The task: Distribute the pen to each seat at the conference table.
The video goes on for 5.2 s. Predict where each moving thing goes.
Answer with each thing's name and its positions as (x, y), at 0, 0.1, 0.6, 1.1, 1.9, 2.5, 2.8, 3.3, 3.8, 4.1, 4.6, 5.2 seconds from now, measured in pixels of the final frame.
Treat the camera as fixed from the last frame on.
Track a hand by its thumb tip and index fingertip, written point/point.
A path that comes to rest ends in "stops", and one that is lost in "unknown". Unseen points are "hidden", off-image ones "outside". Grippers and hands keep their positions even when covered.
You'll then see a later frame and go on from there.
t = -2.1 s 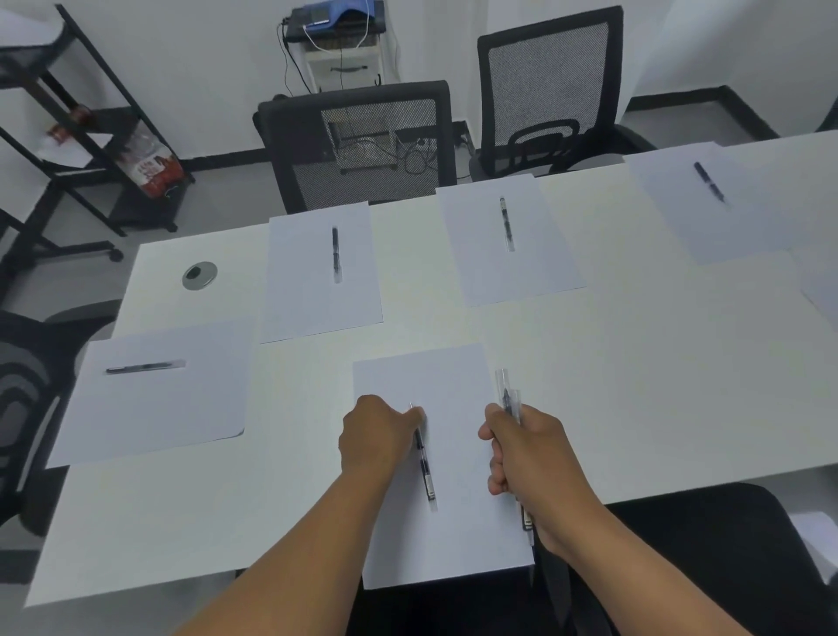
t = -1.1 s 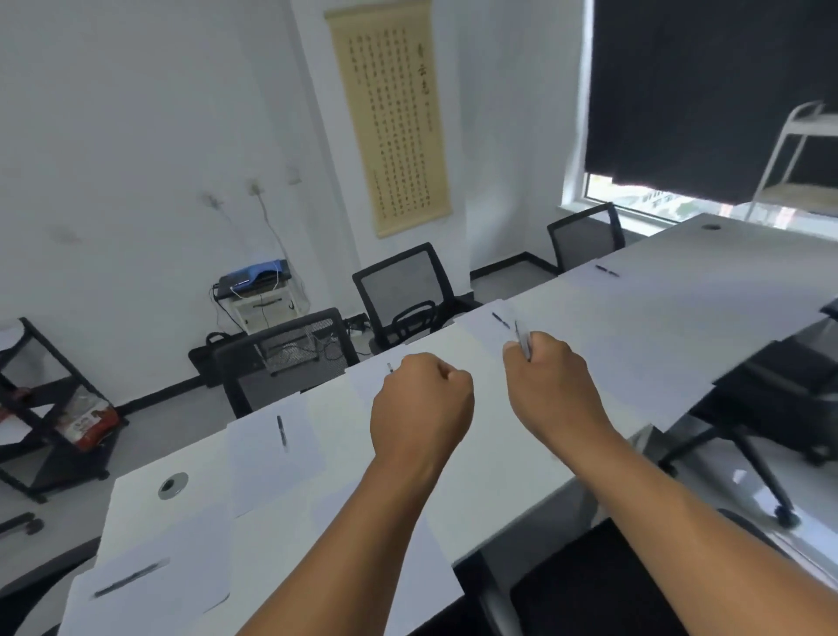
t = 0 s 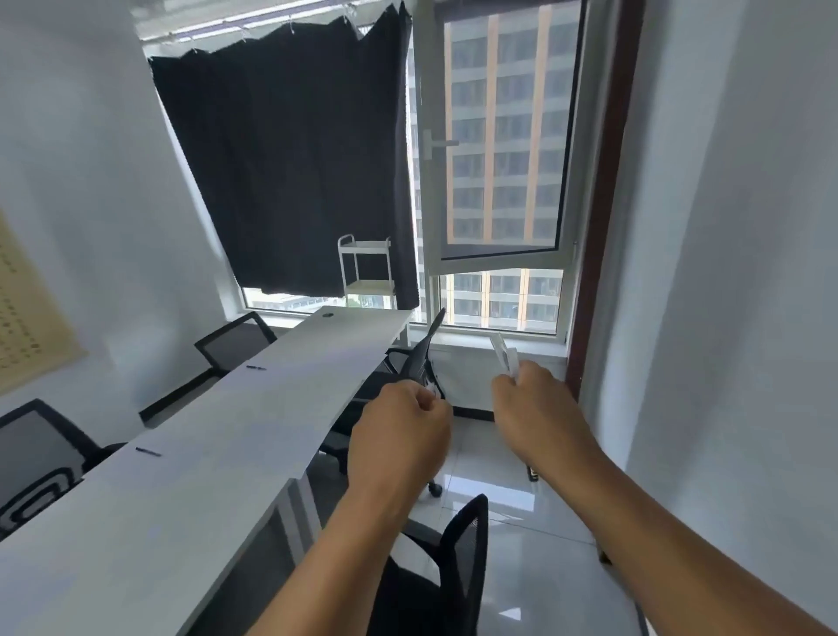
black pen in clear wrapper: (505, 363) (531, 352) (557, 322) (531, 271) (461, 263) (387, 266) (353, 276) (313, 307) (307, 347) (309, 364) (309, 378) (306, 386)
black pen in clear wrapper: (522, 413) (551, 403) (571, 358) (545, 296) (464, 267) (401, 279) (368, 288) (322, 312) (316, 346) (319, 362) (318, 374) (311, 379)
left hand: (428, 405)/(435, 430) (467, 392)/(476, 414) (498, 350)/(503, 365) (492, 292)/(495, 295) (444, 276)/(445, 280) (370, 284)/(375, 285) (338, 299)/(345, 296) (296, 323)/(303, 320) (290, 355)/(296, 362) (293, 365)/(296, 367) (291, 375)/(299, 381) (285, 382)/(294, 382)
right hand: (507, 374)/(504, 390) (537, 365)/(534, 381) (559, 329)/(561, 342) (533, 277)/(532, 287) (463, 269)/(464, 279) (383, 268)/(387, 278) (349, 279)/(355, 290) (305, 304)/(314, 316) (298, 344)/(306, 352) (301, 361)/(308, 367) (300, 375)/(308, 380) (289, 380)/(302, 387)

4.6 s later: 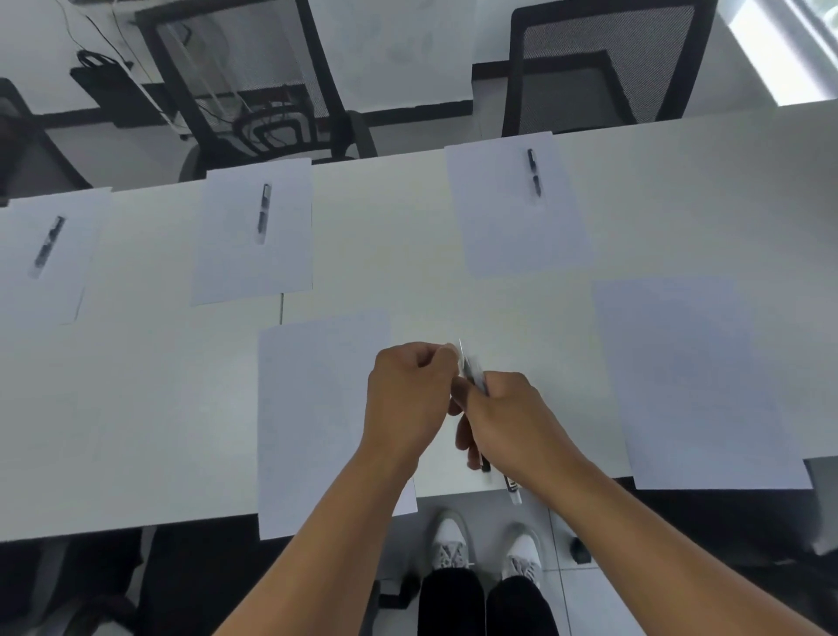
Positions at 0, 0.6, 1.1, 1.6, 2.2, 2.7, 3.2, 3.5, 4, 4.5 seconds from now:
black pen in clear wrapper: (471, 404) (424, 435) (354, 429) (356, 429) (360, 435) (375, 426) stops
black pen in clear wrapper: (494, 430) (445, 439) (429, 433) (446, 435) (467, 446) (535, 438) (787, 360) outside (767, 357) (728, 382)
left hand: (443, 356)/(442, 390) (408, 364)/(421, 386) (343, 372)/(353, 389) (342, 378)/(344, 397) (356, 379)/(353, 399) (387, 365)/(385, 388) (541, 340)/(537, 366) (614, 341)/(613, 359) (640, 354)/(634, 376) (628, 363)/(626, 381)
right hand: (459, 379)/(458, 415) (403, 381)/(413, 426) (398, 378)/(411, 416) (421, 382)/(423, 422) (441, 393)/(445, 432) (500, 377)/(493, 416) (704, 342)/(716, 394) (775, 344)/(800, 370) (740, 360)/(736, 380) (702, 363)/(712, 360)

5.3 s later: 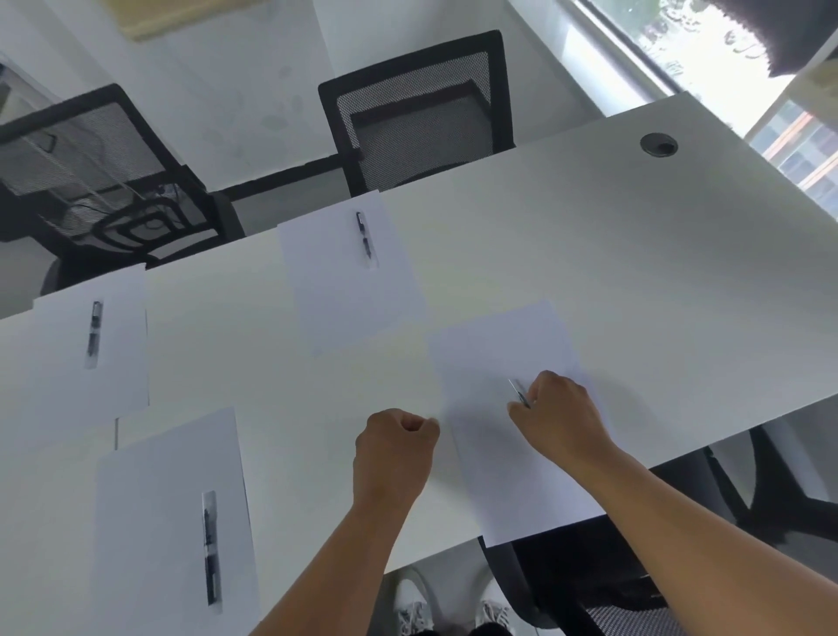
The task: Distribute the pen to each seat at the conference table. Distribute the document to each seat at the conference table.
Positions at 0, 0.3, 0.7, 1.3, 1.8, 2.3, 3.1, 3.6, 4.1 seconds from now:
black pen in clear wrapper: (526, 404) (557, 467) hidden hidden hidden hidden hidden hidden hidden
left hand: (427, 423)/(429, 440) (365, 399)/(358, 421) outside unknown
right hand: (525, 405)/(541, 413) (470, 375)/(497, 370) (51, 322)/(173, 230) unknown

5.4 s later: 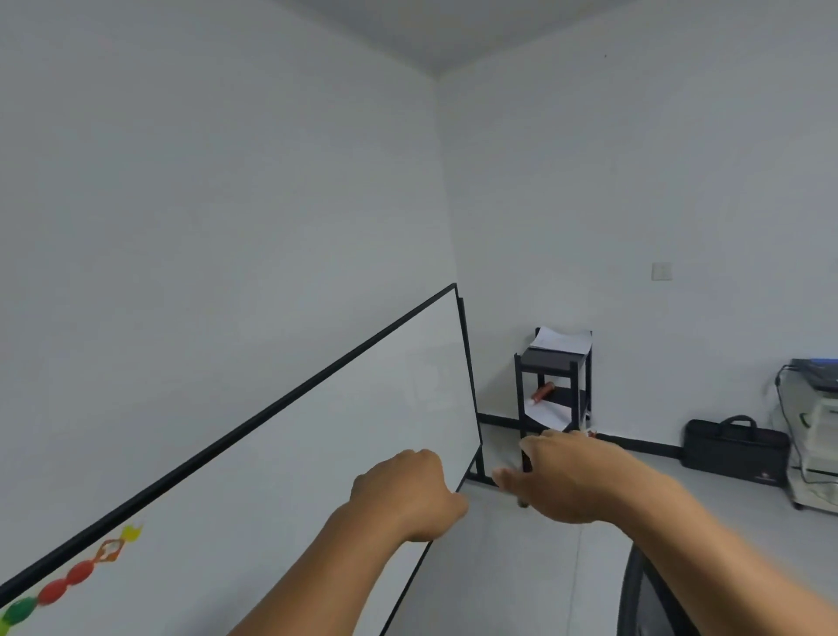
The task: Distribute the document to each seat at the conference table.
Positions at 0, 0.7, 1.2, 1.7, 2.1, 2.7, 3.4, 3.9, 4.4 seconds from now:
left hand: (459, 497)/(436, 478) (466, 344)/(454, 345) (526, 307)/(516, 309) (558, 280)/(548, 281) (577, 264)/(571, 268) (595, 272)/(590, 274) (563, 278)/(560, 283) (556, 307)/(556, 311) (548, 332)/(549, 334)
right hand: (488, 466)/(535, 486) (490, 338)/(506, 347) (538, 304)/(549, 303) (568, 274)/(578, 272) (586, 260)/(595, 259) (599, 266)/(610, 264) (567, 274)/(575, 270) (561, 300)/(565, 296) (558, 324)/(562, 321)

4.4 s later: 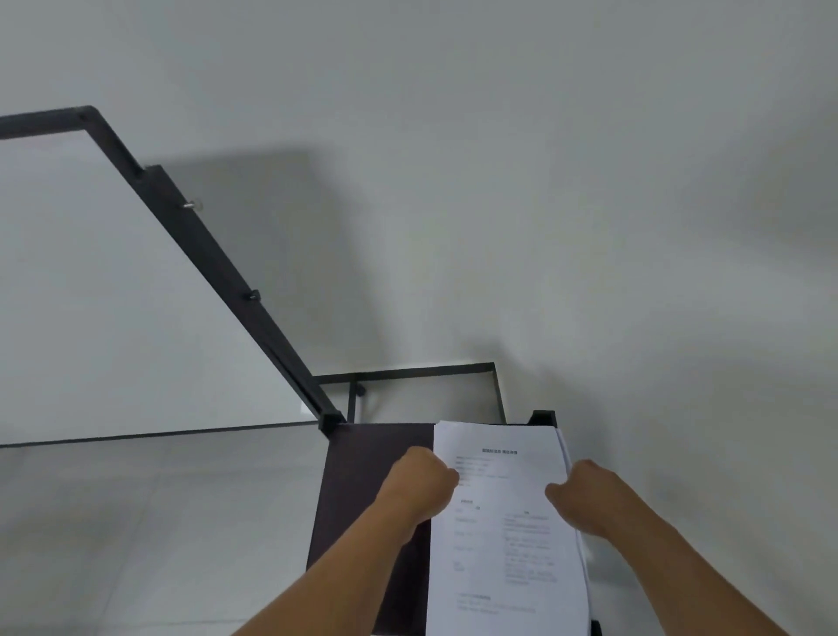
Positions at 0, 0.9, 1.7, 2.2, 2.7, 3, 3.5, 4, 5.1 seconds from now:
stack of printed documents: (507, 531) (508, 520) (481, 478) (430, 350) hidden hidden hidden hidden hidden
left hand: (442, 474)/(441, 479) (450, 508)/(447, 497) (421, 467)/(430, 450) (322, 302)/(345, 320) unknown
right hand: (557, 488)/(575, 503) (560, 511)/(554, 503) (528, 456)/(517, 438) (503, 307)/(491, 295) unknown

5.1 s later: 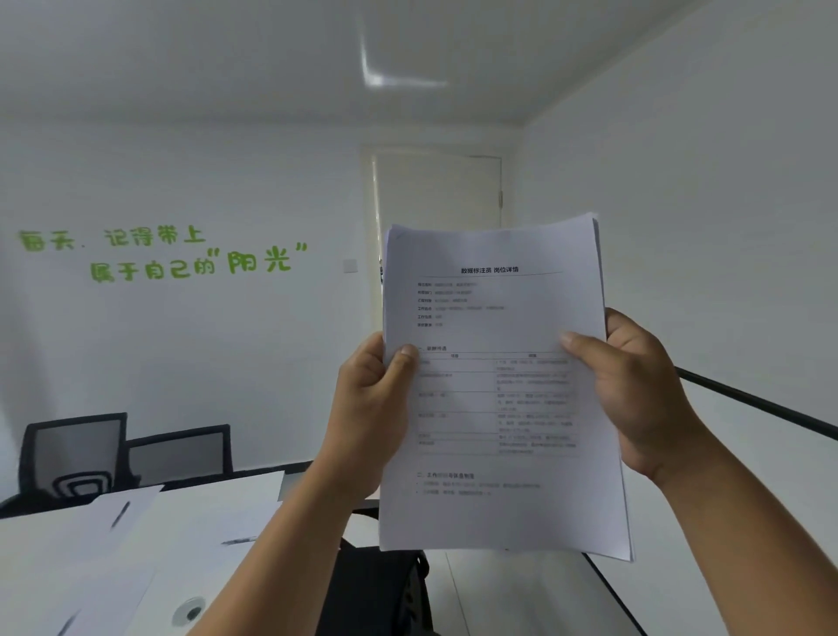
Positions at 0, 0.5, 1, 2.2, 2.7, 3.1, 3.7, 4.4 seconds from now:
stack of printed documents: (500, 389) (467, 341) (391, 344) (297, 400) (277, 428) (279, 454) (281, 498) (285, 524)
stapled printed document: hidden hidden hidden hidden hidden (268, 452) (272, 476) (270, 500)
left hand: (404, 351)/(423, 345) (408, 326)/(420, 320) (343, 332)/(351, 328) (266, 405)/(268, 402) (244, 440)/(242, 437) (249, 460)/(242, 462) (247, 503)/(244, 502) (255, 539)/(254, 539)
right hand: (573, 336)/(553, 320) (504, 307)/(493, 301) (414, 312)/(406, 307) (295, 377)/(288, 378) (271, 406)/(265, 404) (262, 429)/(257, 424) (258, 457)/(256, 458) (259, 484)/(259, 483)

